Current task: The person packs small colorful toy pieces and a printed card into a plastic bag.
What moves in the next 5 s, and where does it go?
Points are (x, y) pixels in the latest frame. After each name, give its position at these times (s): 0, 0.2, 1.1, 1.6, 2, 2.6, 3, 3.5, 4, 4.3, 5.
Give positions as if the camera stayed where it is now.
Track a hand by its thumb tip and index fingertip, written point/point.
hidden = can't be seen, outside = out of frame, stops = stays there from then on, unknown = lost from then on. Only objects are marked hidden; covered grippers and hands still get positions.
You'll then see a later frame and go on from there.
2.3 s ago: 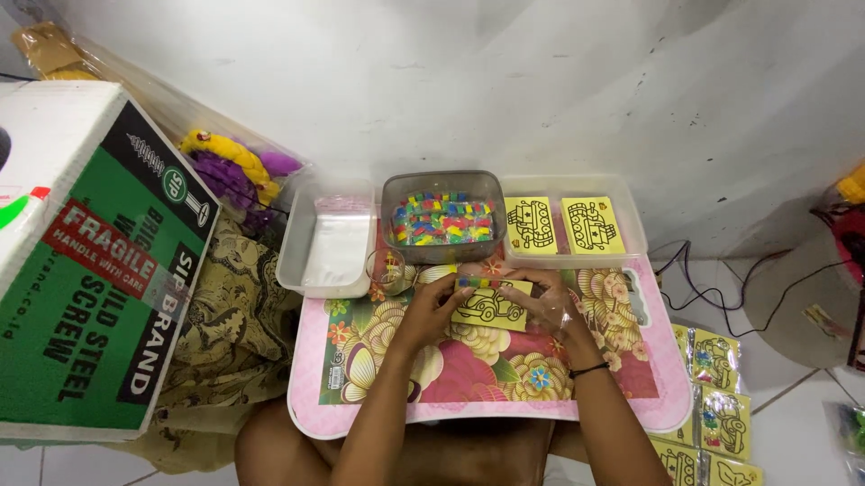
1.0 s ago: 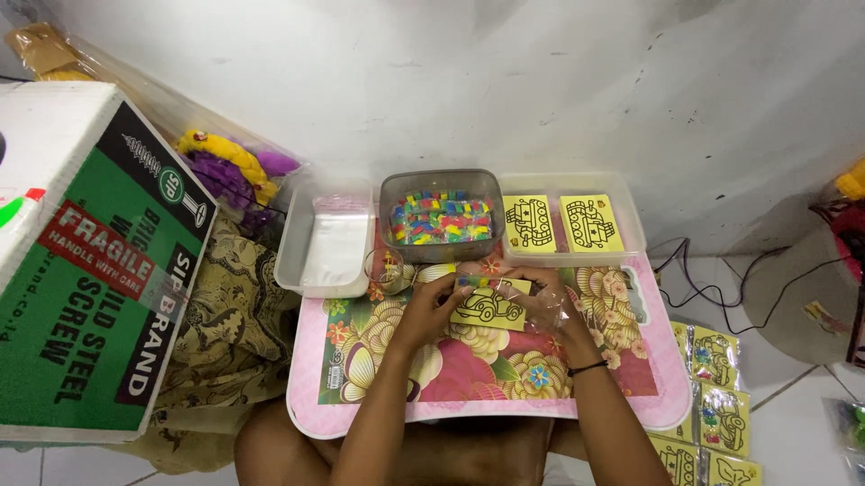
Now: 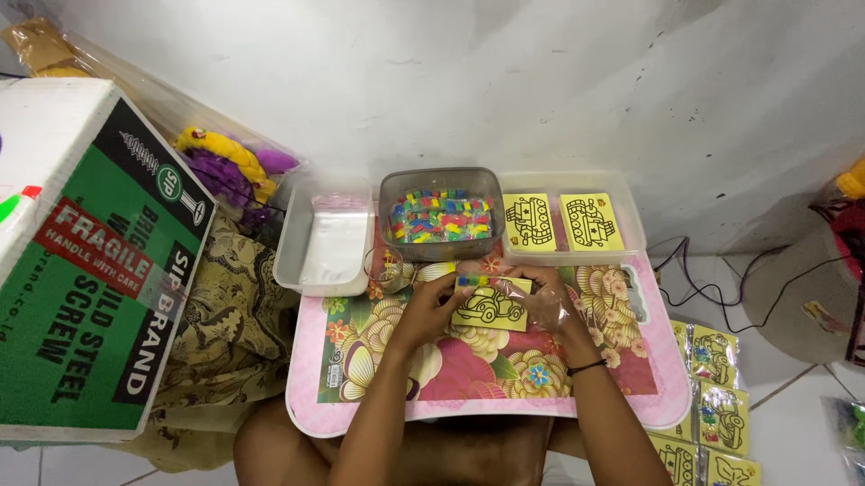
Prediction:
yellow car card with colorful pieces: (491, 302) (490, 303) (480, 286) (476, 285) (477, 285) (477, 288) (479, 288) (470, 295) (470, 296) (473, 295) (481, 287)
clear plastic bag: (527, 304) (527, 304) (518, 283) (514, 282) (514, 284) (513, 287) (502, 287) hidden hidden hidden (512, 287)
left hand: (472, 291)/(472, 285) (472, 291)/(470, 285) (456, 278)/(459, 278) (452, 277)/(457, 276) (453, 276)/(458, 274) (454, 276)/(459, 272) (455, 277)/(457, 273) (453, 281)/(444, 257) (453, 282)/(453, 266) (453, 282)/(451, 266) (460, 278)/(462, 276)
right hand: (497, 286)/(500, 286) (499, 286)/(499, 284) (526, 266)/(523, 274) (544, 272)/(534, 273) (546, 269)/(541, 267) (583, 254)/(571, 263) (515, 235)/(509, 241) (419, 278)/(376, 261) (403, 270)/(386, 267) (400, 265)/(391, 265) (527, 249)/(526, 251)

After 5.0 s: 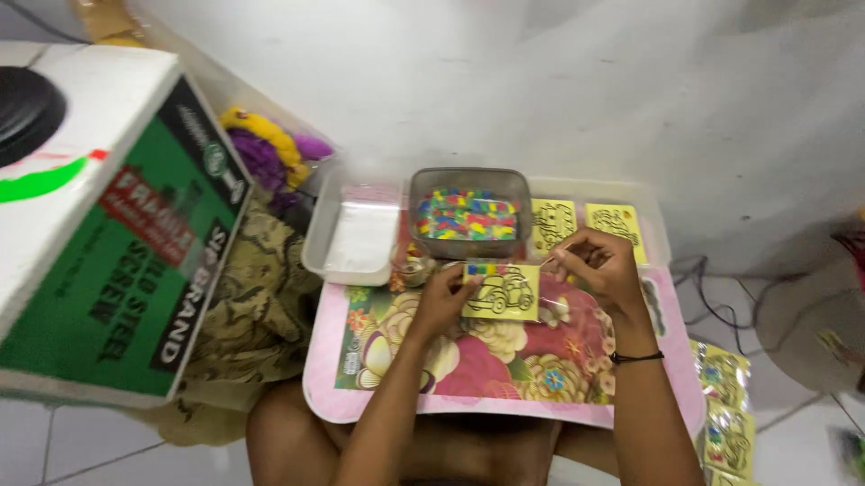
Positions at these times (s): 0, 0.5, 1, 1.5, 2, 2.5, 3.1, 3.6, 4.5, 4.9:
right hand: (554, 257)/(553, 259) (590, 289)/(595, 289) (587, 291)/(596, 289) (591, 288)/(598, 293) (599, 283)/(607, 291) (590, 285)/(602, 293) (594, 285)/(602, 290) (598, 284)/(606, 290) (600, 283)/(608, 288) (593, 285)/(601, 287)

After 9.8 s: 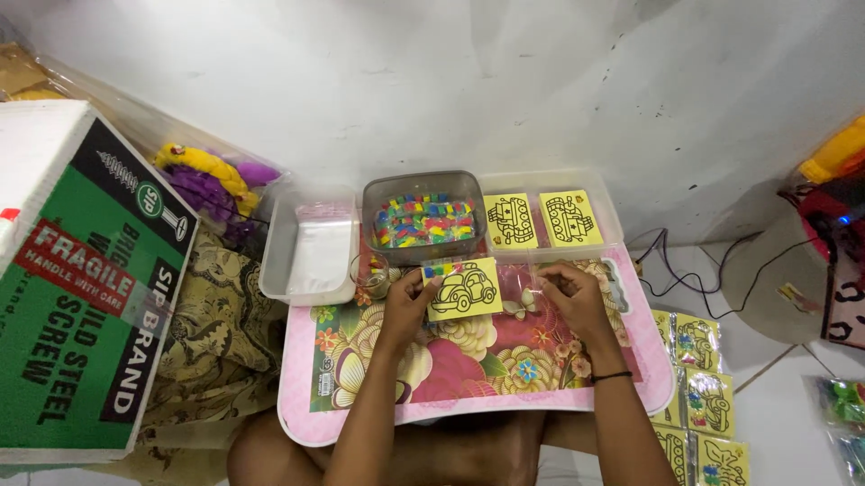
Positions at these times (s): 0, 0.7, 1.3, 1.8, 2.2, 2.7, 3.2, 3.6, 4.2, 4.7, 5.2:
clear plastic bag: (497, 286) (496, 287) (495, 297) (489, 290) (490, 292) (488, 295) (484, 297) (479, 285) (477, 276) (463, 280) (460, 280)
left hand: (439, 279)/(446, 274) (438, 280)/(446, 279) (451, 303)/(448, 273) (452, 301)/(445, 275) (453, 300)/(446, 274) (452, 302)/(447, 274) (452, 303)/(450, 274) (446, 294)/(440, 271) (442, 296)/(447, 280) (453, 299)/(454, 284) (452, 298)/(454, 280)
right hand: (541, 281)/(538, 276) (518, 292)/(516, 282) (486, 301)/(484, 294) (494, 297)/(493, 293) (493, 298)/(487, 295) (512, 297)/(505, 270) (509, 282)/(475, 271) (550, 268)/(506, 279) (507, 284)/(506, 278) (498, 290)/(494, 289) (494, 291)/(490, 290)

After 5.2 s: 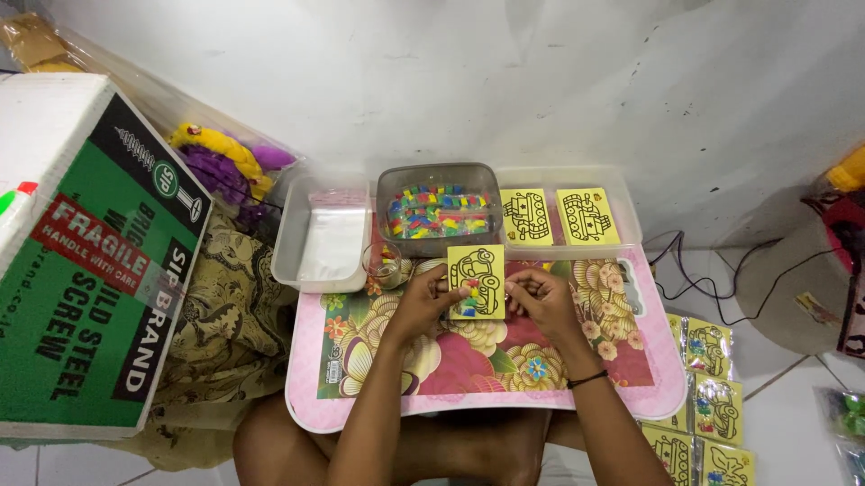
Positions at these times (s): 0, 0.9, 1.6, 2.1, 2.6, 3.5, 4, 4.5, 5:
yellow car card with colorful pieces: (476, 282) (486, 309) (488, 308) (491, 304) (487, 298) (561, 282) (754, 324) (757, 352) (731, 333)
clear plastic bag: (476, 274) (487, 297) (488, 306) (491, 304) (487, 298) (561, 282) (754, 324) (757, 352) (731, 333)
left hand: (467, 292)/(469, 274) (463, 283)/(456, 266) (457, 274)/(460, 278) (461, 277)/(461, 275) (462, 278)/(458, 278) (454, 271)/(455, 266) (470, 268)/(469, 265) (466, 261)/(464, 259) (450, 267)/(448, 262)
right hand: (509, 287)/(505, 286) (506, 292)/(511, 256) (515, 284)/(514, 274) (519, 275)/(514, 278) (516, 281)/(513, 278) (592, 268)/(587, 265) (803, 317)/(798, 318) (796, 346)/(790, 348) (767, 328)/(766, 331)

